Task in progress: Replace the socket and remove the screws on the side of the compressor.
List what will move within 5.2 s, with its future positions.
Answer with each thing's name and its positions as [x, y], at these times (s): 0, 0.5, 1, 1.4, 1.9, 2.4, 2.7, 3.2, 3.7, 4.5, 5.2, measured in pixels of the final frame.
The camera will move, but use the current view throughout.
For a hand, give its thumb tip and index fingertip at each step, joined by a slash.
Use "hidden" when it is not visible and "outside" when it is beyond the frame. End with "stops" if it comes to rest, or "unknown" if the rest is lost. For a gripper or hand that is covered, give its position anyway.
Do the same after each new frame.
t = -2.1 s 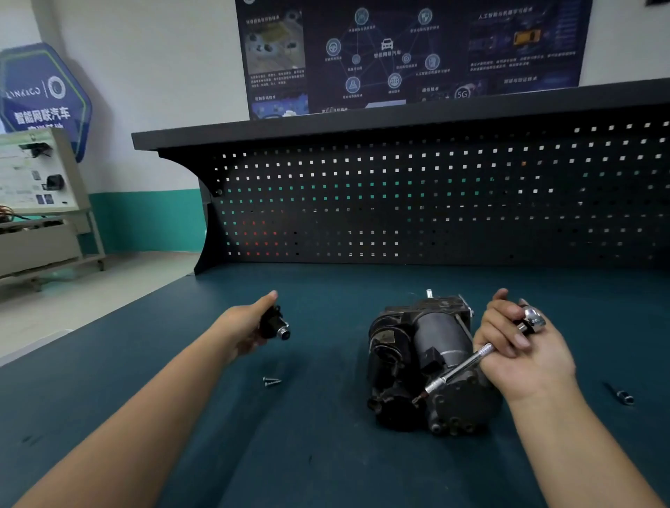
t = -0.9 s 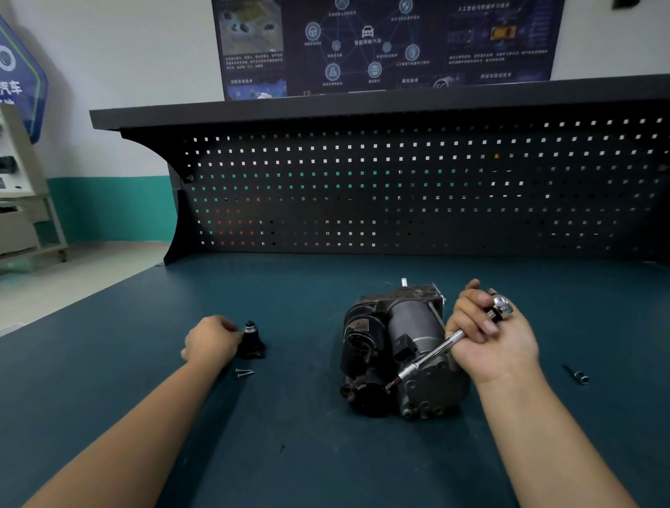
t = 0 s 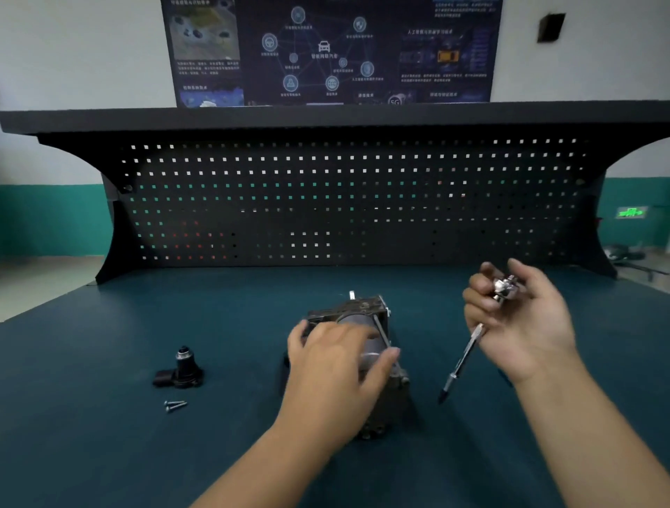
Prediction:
ratchet wrench with extension bar: [504, 290] [471, 286] [474, 291] [491, 295] [499, 294] [495, 294] [581, 275] [611, 282] [617, 300] [615, 301] [631, 305]
chrome socket with black bit: [448, 386] hidden hidden hidden hidden hidden [462, 415] [495, 391] [484, 358] hidden hidden
chrome socket with black bit: [511, 379] [511, 379] [511, 379] [511, 379] [511, 379] [511, 379] [511, 379] [511, 379] [511, 379] [520, 381] [543, 385]
left hand: [402, 345]/[379, 330] [445, 375]/[445, 393] [456, 380]/[460, 407] [463, 377]/[454, 412] [471, 374]/[462, 407] [466, 371]/[458, 415] [479, 412]/[465, 445] [499, 388]/[492, 393] [471, 352]/[483, 353] [514, 356]/[510, 350] [526, 361]/[536, 361]
right hand: [500, 261]/[484, 270] [485, 266]/[454, 274] [488, 271]/[458, 290] [507, 275]/[475, 293] [513, 273]/[482, 290] [507, 273]/[473, 294] [610, 255]/[572, 272] [632, 265]/[599, 282] [634, 281]/[606, 297] [629, 283]/[606, 299] [644, 289]/[624, 301]

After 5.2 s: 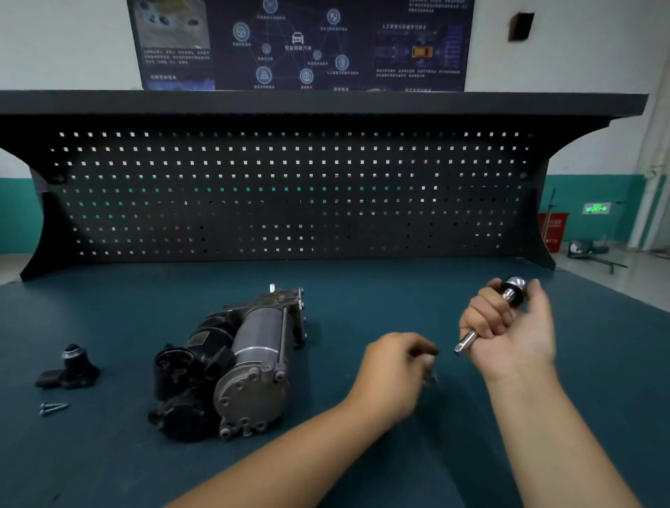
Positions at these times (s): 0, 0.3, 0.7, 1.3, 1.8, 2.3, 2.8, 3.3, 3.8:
ratchet wrench with extension bar: [511, 292] [497, 306] [495, 306] [491, 306] [483, 303] [476, 313] [420, 296] [418, 463] outside
chrome socket with black bit: [431, 374] [393, 345] [388, 336] [392, 341] [387, 346] [389, 356] hidden hidden hidden
left hand: [420, 351]/[431, 351] [384, 348]/[390, 343] [376, 340]/[381, 335] [388, 346]/[383, 338] [394, 343]/[398, 334] [399, 354]/[404, 345] [380, 344]/[385, 353] [335, 421]/[339, 406] [282, 402]/[296, 413]
right hand: [525, 276]/[502, 288] [510, 297]/[487, 312] [509, 297]/[484, 312] [503, 295]/[480, 312] [495, 292]/[470, 312] [484, 303]/[466, 325] [422, 285]/[373, 293] [468, 305]/[448, 335] [346, 404]/[294, 413]

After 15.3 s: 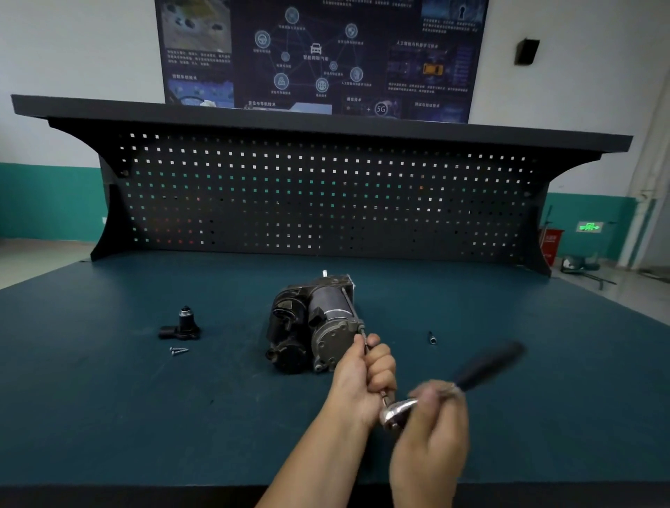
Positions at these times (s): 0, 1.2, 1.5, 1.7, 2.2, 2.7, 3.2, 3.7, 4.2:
ratchet wrench with extension bar: [396, 414] [404, 403] [409, 406] [389, 408] [420, 407] [419, 404] [412, 404] [404, 409] [393, 407]
left hand: [363, 334]/[372, 347] [381, 353]/[392, 395] [377, 352]/[387, 396] [383, 355]/[388, 397] [382, 358]/[396, 384] [381, 357]/[392, 383] [383, 358]/[393, 383] [381, 361]/[391, 383] [381, 363]/[389, 384]
right hand: [428, 375]/[409, 390] [387, 398]/[383, 385] [393, 388]/[386, 395] [356, 408]/[370, 378] [402, 390]/[413, 379] [400, 396]/[402, 368] [389, 398]/[388, 379] [380, 405]/[388, 373] [369, 408]/[372, 379]

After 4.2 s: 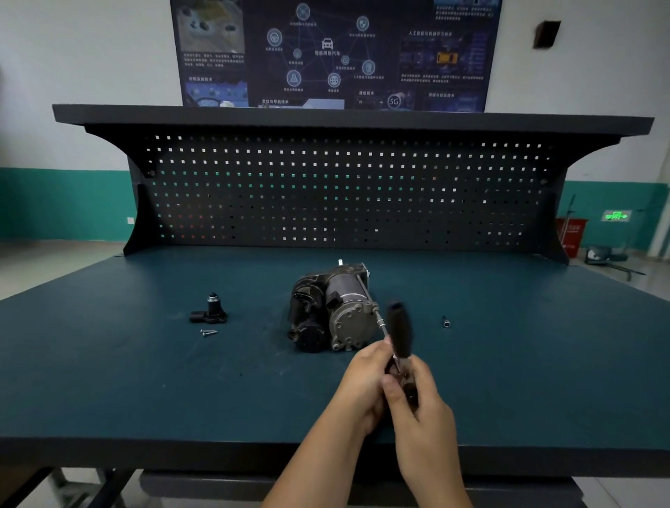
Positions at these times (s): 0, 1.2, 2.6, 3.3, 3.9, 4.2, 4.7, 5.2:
ratchet wrench with extension bar: [405, 377] [433, 375] [402, 388] [404, 390] [404, 386] [431, 372] [428, 372] [421, 385]
left hand: [394, 340]/[401, 358] [388, 339]/[403, 352] [397, 342]/[400, 359] [403, 343]/[405, 366] [397, 340]/[396, 360] [393, 341]/[401, 362] [397, 344]/[403, 361] [401, 350]/[417, 367]
right hand: [382, 376]/[385, 350] [415, 371]/[402, 355] [375, 380]/[401, 336] [376, 378]/[396, 334] [378, 385]/[392, 338] [416, 369]/[397, 348] [403, 364]/[394, 347] [396, 374]/[392, 349]

